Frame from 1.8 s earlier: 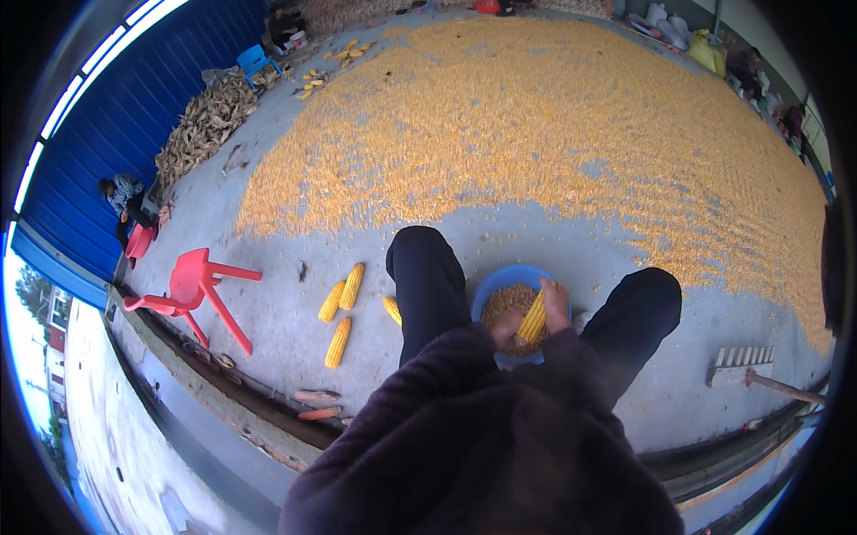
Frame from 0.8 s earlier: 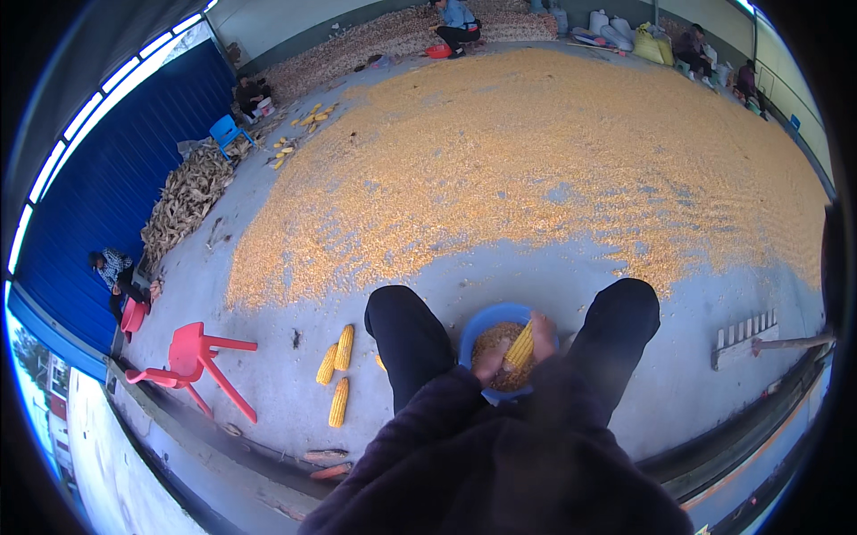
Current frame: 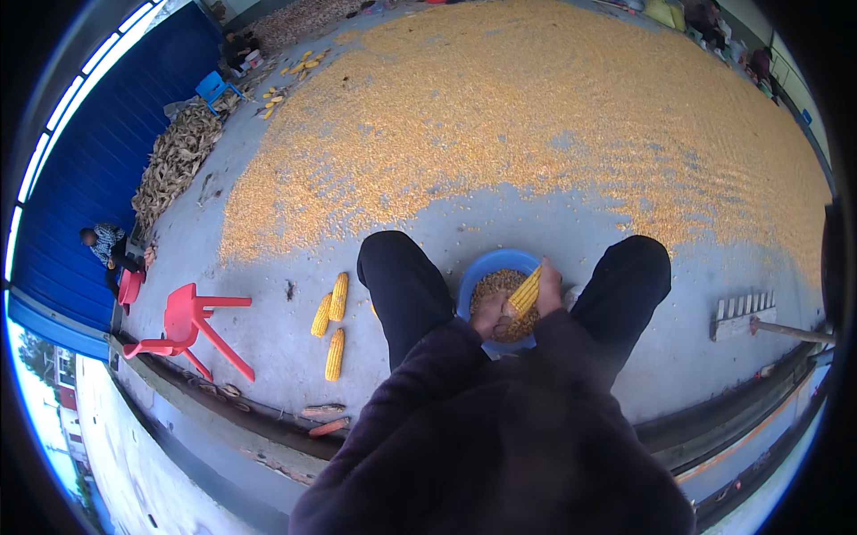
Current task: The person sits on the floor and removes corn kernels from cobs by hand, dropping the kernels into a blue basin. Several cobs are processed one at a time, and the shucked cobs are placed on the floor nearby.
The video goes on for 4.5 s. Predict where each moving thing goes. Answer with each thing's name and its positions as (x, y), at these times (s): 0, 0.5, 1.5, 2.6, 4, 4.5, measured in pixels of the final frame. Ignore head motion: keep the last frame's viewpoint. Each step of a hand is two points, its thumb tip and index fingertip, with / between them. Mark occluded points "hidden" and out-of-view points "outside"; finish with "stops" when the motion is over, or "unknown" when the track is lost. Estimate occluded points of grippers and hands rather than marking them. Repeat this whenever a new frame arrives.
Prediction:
yellow ear of corn: (525, 293) (518, 294) (505, 308) (490, 322) (512, 307) (507, 309)
left hand: (502, 289)/(507, 304) (491, 277)/(503, 283) (488, 272)/(499, 281) (495, 283)/(512, 288) (614, 352)/(616, 365) (595, 325)/(599, 336)
right hand: (540, 257)/(536, 266) (532, 248)/(520, 265) (503, 261)/(500, 269) (495, 269)/(492, 283) (525, 249)/(526, 261) (518, 249)/(520, 261)

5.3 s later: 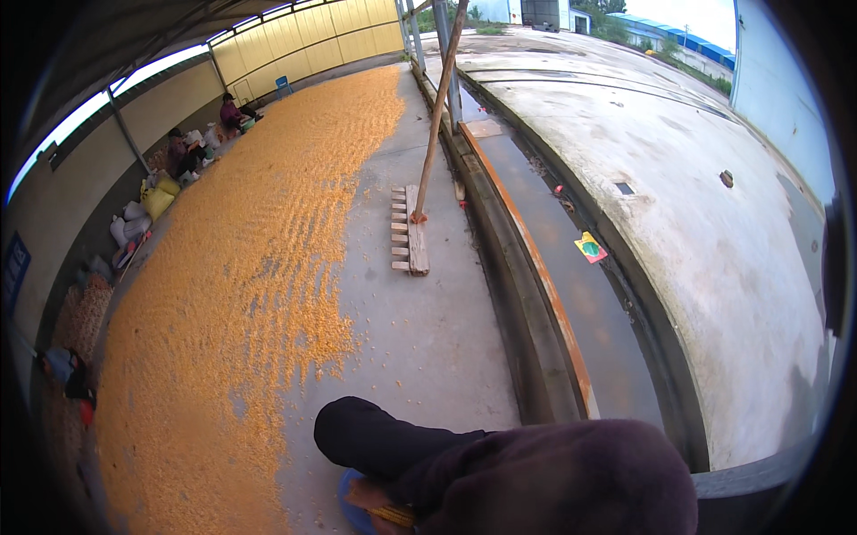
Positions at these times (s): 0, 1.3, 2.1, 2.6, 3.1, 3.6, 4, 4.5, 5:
yellow ear of corn: (391, 512) (385, 498) (383, 496) (381, 493) (378, 489) (375, 485) (375, 485) (375, 505) (377, 515)
left hand: (377, 459)/(387, 450) (369, 506)/(370, 490) (372, 507)/(375, 492) (372, 507)/(377, 492) (371, 507)/(378, 493) (371, 505)/(376, 494) (371, 507)/(381, 498) (363, 516)/(366, 504) (341, 526)/(353, 508)
right hand: (336, 505)/(347, 497) (342, 497)/(338, 480) (342, 487)/(341, 474) (343, 479)/(344, 470) (343, 474)/(345, 468) (339, 475)/(347, 472) (341, 469)/(350, 469) (332, 484)/(348, 497) (332, 511)/(342, 515)

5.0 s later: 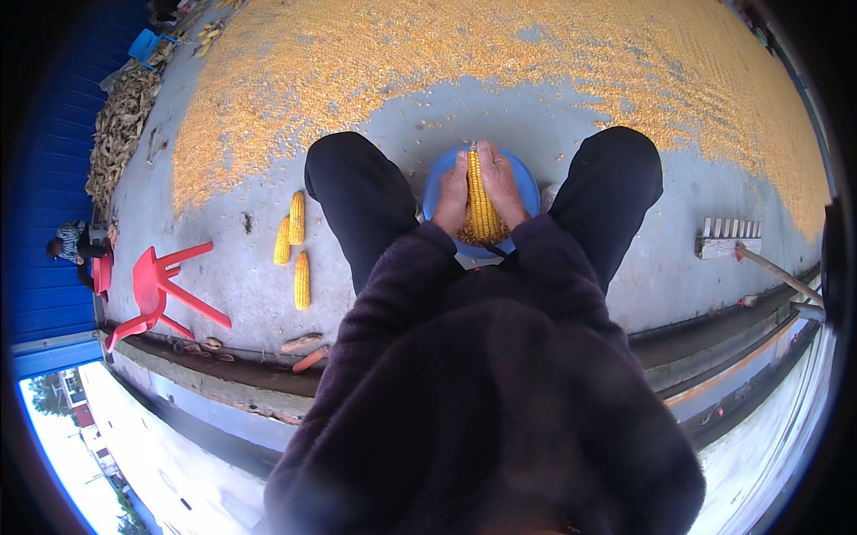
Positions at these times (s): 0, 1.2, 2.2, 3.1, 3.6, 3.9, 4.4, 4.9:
yellow ear of corn: (479, 195) (480, 213) (481, 214) (479, 214) (486, 209) (485, 212) (487, 208) (476, 213)
left hand: (458, 152)/(482, 166) (463, 162)/(484, 160) (473, 181)/(477, 164) (481, 182)/(483, 177) (474, 170)/(495, 171) (472, 174)/(489, 173) (475, 178)/(488, 174) (476, 186)/(491, 180)
right hand: (484, 142)/(474, 153) (478, 154)/(473, 161) (477, 159)/(478, 166) (479, 160)/(482, 167) (491, 151)/(489, 165) (482, 155)/(486, 165) (475, 163)/(488, 165) (471, 157)/(481, 163)

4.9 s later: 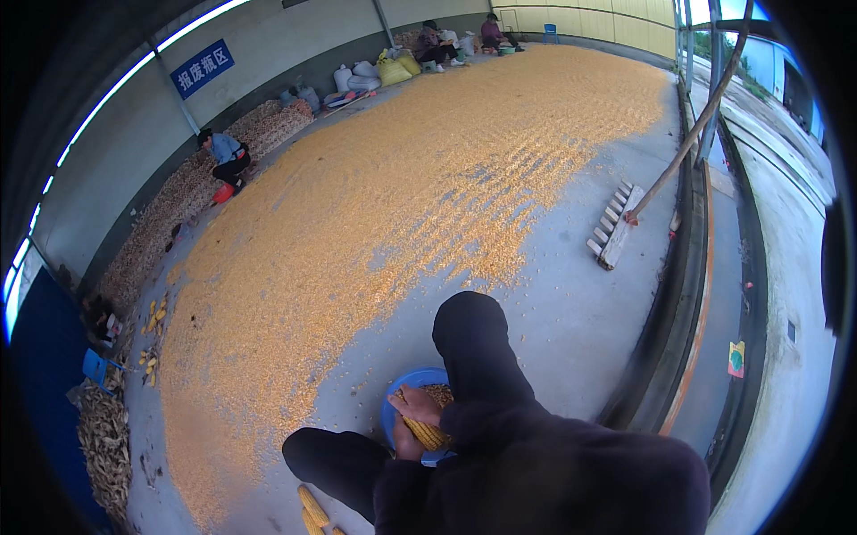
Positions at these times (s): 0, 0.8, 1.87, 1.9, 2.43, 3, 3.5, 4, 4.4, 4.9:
yellow ear of corn: (423, 428) (423, 426) (426, 416) (425, 415) (430, 410) (427, 409) (429, 404) (428, 403) (427, 402) (424, 397)
left hand: (406, 413)/(414, 400) (402, 410)/(415, 399) (408, 408)/(419, 404) (406, 408)/(417, 403) (411, 406)/(425, 401) (407, 411)/(421, 409) (411, 408)/(430, 411) (406, 410)/(426, 416) (409, 410)/(426, 418) (396, 408)/(412, 411)
right hand: (389, 398)/(402, 394) (391, 396)/(404, 390) (399, 384)/(409, 386) (399, 383)/(408, 385) (408, 373)/(415, 375) (404, 375)/(412, 378) (414, 368)/(421, 373) (419, 365)/(423, 374) (419, 363)/(425, 373) (413, 354)/(417, 364)

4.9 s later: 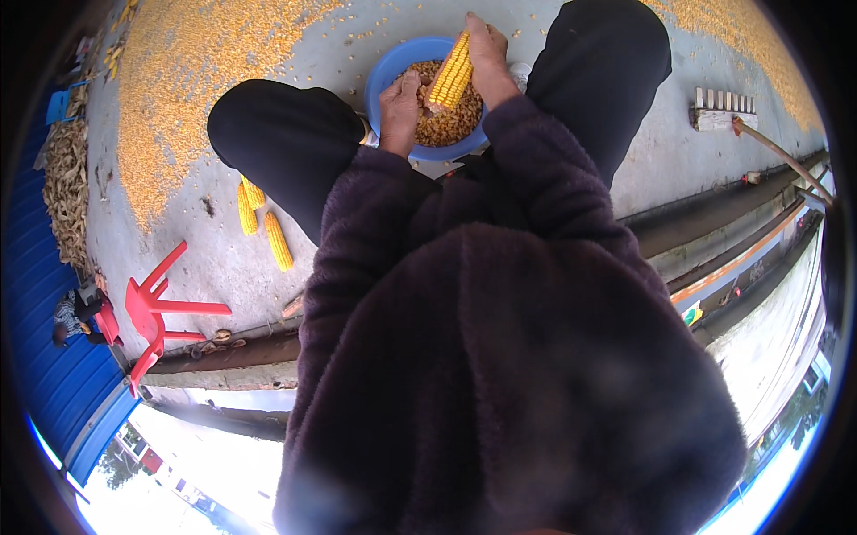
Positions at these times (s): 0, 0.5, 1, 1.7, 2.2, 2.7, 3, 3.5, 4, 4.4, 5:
yellow ear of corn: (453, 74) (453, 83) (437, 100) (434, 120) (424, 116) (433, 120) (437, 121) (440, 115) (445, 112) (442, 119) (448, 113)
left hand: (409, 71)/(427, 84) (405, 76)/(414, 80) (398, 62)/(421, 71) (403, 51)/(427, 59) (391, 54)/(421, 55) (398, 56)/(429, 61) (404, 58)/(423, 69) (399, 65)/(422, 77) (427, 67)/(445, 71) (420, 74)/(438, 77) (425, 81)/(435, 90)
right hand: (467, 16)/(463, 30) (447, 24)/(454, 38) (420, 33)/(418, 63) (415, 46)/(412, 62) (406, 54)/(412, 53) (415, 47)/(415, 60) (415, 52)/(416, 65) (423, 46)/(424, 64) (447, 36)/(444, 61) (442, 43)/(436, 63) (440, 52)/(441, 68)

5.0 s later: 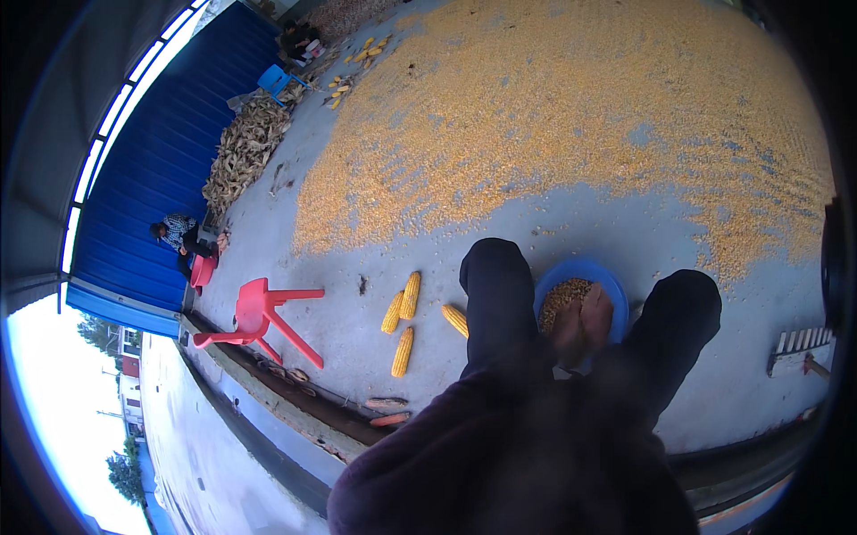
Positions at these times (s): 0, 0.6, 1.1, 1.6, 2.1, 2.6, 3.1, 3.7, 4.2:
yellow ear of corn: (584, 335) (590, 332) (583, 326) (584, 321) (592, 323) (582, 320) (591, 320) (594, 315) (596, 314)
left hand: (580, 301)/(583, 309) (591, 307)/(602, 314) (581, 299)/(590, 300) (583, 307)/(592, 308) (589, 304)/(602, 309) (574, 298)/(583, 299) (586, 305)/(597, 310) (580, 300)/(592, 306) (582, 305)/(590, 315)
right hand: (599, 284)/(594, 295) (613, 283)/(607, 297) (586, 286)/(598, 288) (593, 283)/(601, 282) (609, 283)/(613, 282) (593, 280)/(599, 282) (613, 277)/(617, 276) (619, 273)/(612, 278) (621, 275)/(614, 282)

